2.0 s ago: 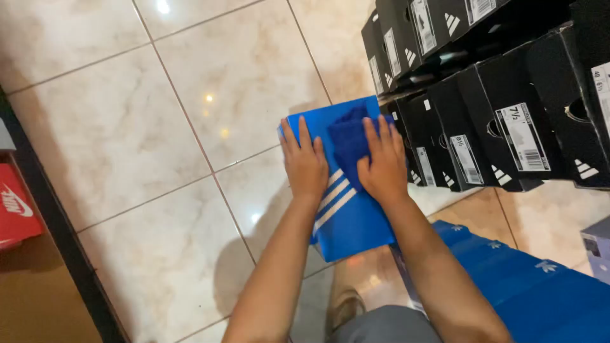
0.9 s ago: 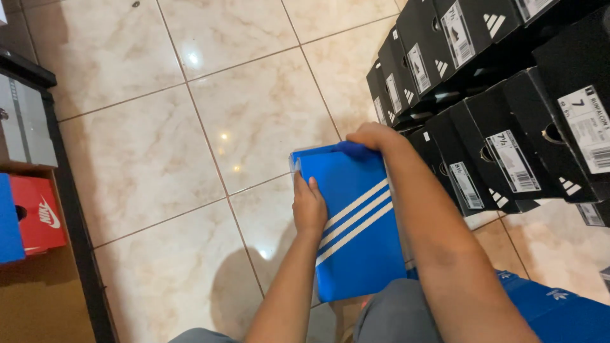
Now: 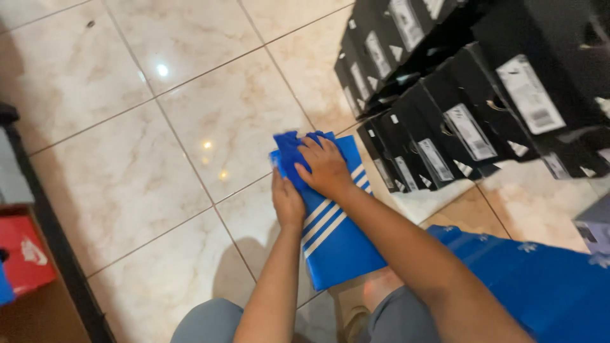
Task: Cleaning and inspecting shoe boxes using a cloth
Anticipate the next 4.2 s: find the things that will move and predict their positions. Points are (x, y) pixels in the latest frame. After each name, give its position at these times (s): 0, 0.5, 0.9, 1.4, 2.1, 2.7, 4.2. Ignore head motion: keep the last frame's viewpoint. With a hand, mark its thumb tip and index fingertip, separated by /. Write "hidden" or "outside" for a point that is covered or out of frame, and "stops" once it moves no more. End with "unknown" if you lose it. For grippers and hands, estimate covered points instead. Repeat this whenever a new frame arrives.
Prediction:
dark blue cloth: (297, 154) (326, 185) (312, 172) (315, 175) (340, 224) (350, 263) (385, 188)
blue shoe box with white stripes: (334, 214) (336, 209) (333, 203) (331, 206) (340, 199) stops
left hand: (284, 178)/(278, 165) (290, 174)/(271, 159) (275, 165)/(280, 156) (283, 154)/(274, 150) (293, 157)/(284, 152) stops
right hand: (297, 164)/(298, 147) (329, 200)/(312, 180) (307, 188)/(298, 166) (303, 192)/(304, 164) (326, 245)/(326, 217) (337, 291)/(337, 255) (387, 179)/(377, 183)

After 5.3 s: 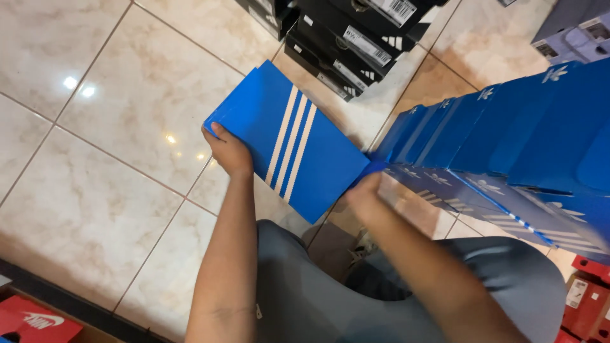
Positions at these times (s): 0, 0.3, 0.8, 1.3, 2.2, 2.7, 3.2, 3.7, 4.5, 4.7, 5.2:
dark blue cloth: (368, 172) (324, 230) (262, 106) (295, 91) (250, 131) (201, 109) (250, 168) (266, 199) (274, 130) (279, 120) (307, 87)
blue shoe box with white stripes: (288, 141) (288, 143) (281, 139) (281, 138) (278, 140) (279, 138) (275, 135) (270, 133) (271, 138) (270, 134) (280, 128)
left hand: (213, 124)/(202, 126) (212, 123)/(202, 125) (203, 116)/(197, 117) (202, 117)/(195, 117) (208, 128)/(188, 121) (207, 115)/(185, 114) (246, 163)/(228, 150) (275, 200)/(251, 178) (258, 120)/(233, 79) (247, 127)/(231, 100) (251, 140)/(232, 110)
right hand: (356, 196)/(363, 186) (339, 220)/(323, 217) (252, 131)/(248, 102) (285, 91)/(294, 85) (249, 144)/(249, 105) (278, 126)/(296, 84) (275, 121)/(298, 82) (267, 113)/(295, 80) (298, 86)/(309, 48) (263, 162)/(245, 118) (278, 51)/(287, 63)

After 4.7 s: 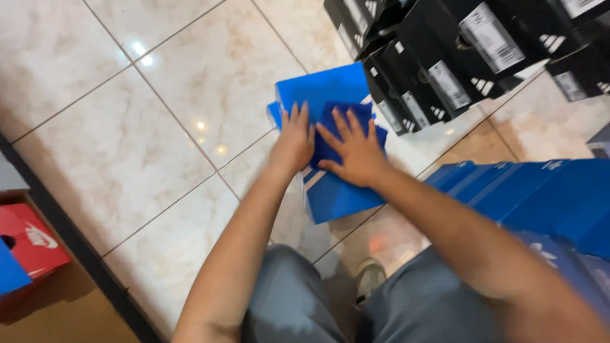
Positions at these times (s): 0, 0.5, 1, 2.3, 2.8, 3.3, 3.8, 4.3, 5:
dark blue cloth: (348, 131) (383, 112) (283, 157) (244, 132) (250, 110) (246, 102) (389, 150) (405, 130) (355, 171)
blue shoe box with white stripes: (332, 143) (343, 140) (319, 159) (297, 148) (303, 143) (305, 141) (321, 125) (352, 133) (308, 154)
left hand: (314, 130)/(310, 102) (310, 142)/(305, 111) (245, 120)/(241, 109) (213, 119)/(214, 113) (221, 114)/(217, 103) (226, 109)/(223, 95) (255, 96)/(265, 88) (342, 127)/(294, 114) (284, 154)/(260, 153)
right hand: (319, 164)/(319, 120) (375, 73)/(370, 87) (287, 158)/(285, 124) (250, 150)/(237, 117) (260, 128)/(256, 94) (249, 118)/(242, 82) (403, 159)/(395, 132) (414, 126)/(430, 109) (345, 163)/(357, 148)

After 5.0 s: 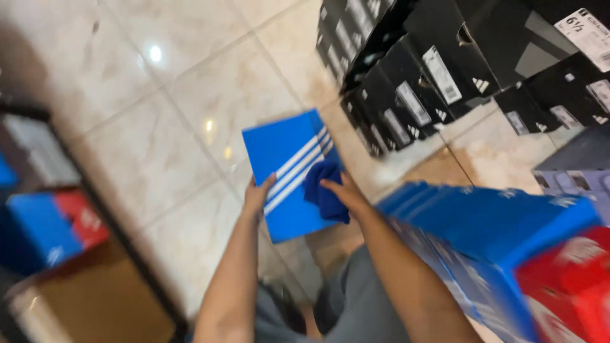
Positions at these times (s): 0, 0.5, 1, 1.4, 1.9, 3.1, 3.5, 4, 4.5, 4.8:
dark blue cloth: (326, 191) (462, 336) outside outside outside outside outside outside outside outside
blue shoe box with white stripes: (293, 175) (262, 205) (370, 270) (473, 342) outside outside outside outside outside outside
left hand: (274, 175)/(257, 171) (207, 260)/(208, 234) unknown
right hand: (317, 185)/(331, 172) (479, 327)/(453, 305) outside unknown

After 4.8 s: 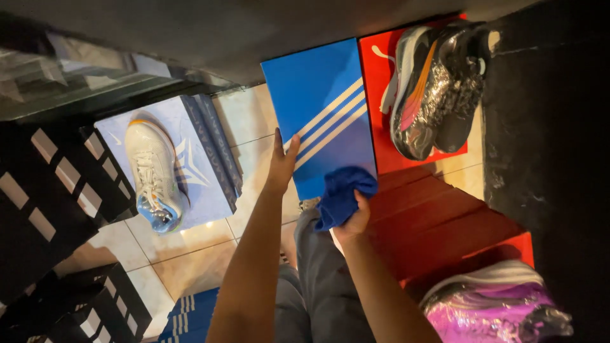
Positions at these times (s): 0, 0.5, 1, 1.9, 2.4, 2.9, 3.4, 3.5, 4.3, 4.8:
dark blue cloth: (344, 195) outside outside outside outside outside outside outside outside outside
blue shoe box with white stripes: (321, 118) (320, 85) (320, 85) (320, 85) (320, 85) (320, 85) (320, 85) (320, 85) hidden hidden
left hand: (299, 136)/(276, 129) (265, 339)/(271, 314) outside outside outside outside outside outside outside outside
right hand: (353, 187)/(347, 182) outside/(347, 324) outside outside outside outside outside outside outside outside

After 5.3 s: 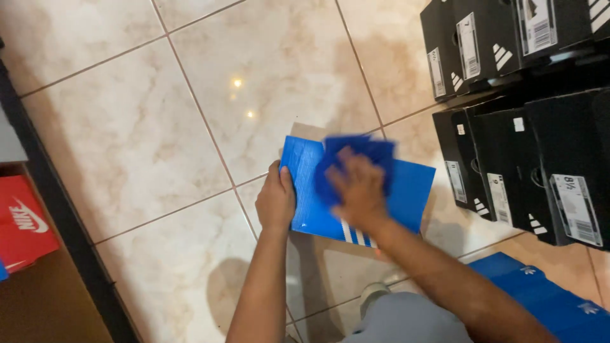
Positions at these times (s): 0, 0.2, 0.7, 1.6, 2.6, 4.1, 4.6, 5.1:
dark blue cloth: (356, 170) (339, 199) (295, 137) (388, 153) (309, 133) (350, 174) (374, 195) (362, 180)
blue shoe box with white stripes: (355, 193) (355, 194) (340, 198) (340, 190) (342, 193) (356, 188) (356, 183) (333, 180)
left hand: (287, 167)/(282, 162) (283, 168)/(282, 163) (275, 166)/(275, 164) (272, 161)/(273, 156) (275, 159)/(276, 155) (263, 170)/(268, 150) (278, 163)/(272, 146) (270, 170)/(261, 164)
right hand: (337, 208)/(331, 175) (329, 233)/(321, 201) (287, 141)/(296, 137) (372, 160)/(379, 158) (305, 147)/(307, 131) (340, 219)/(320, 185) (367, 233)/(343, 201) (351, 221)/(332, 184)

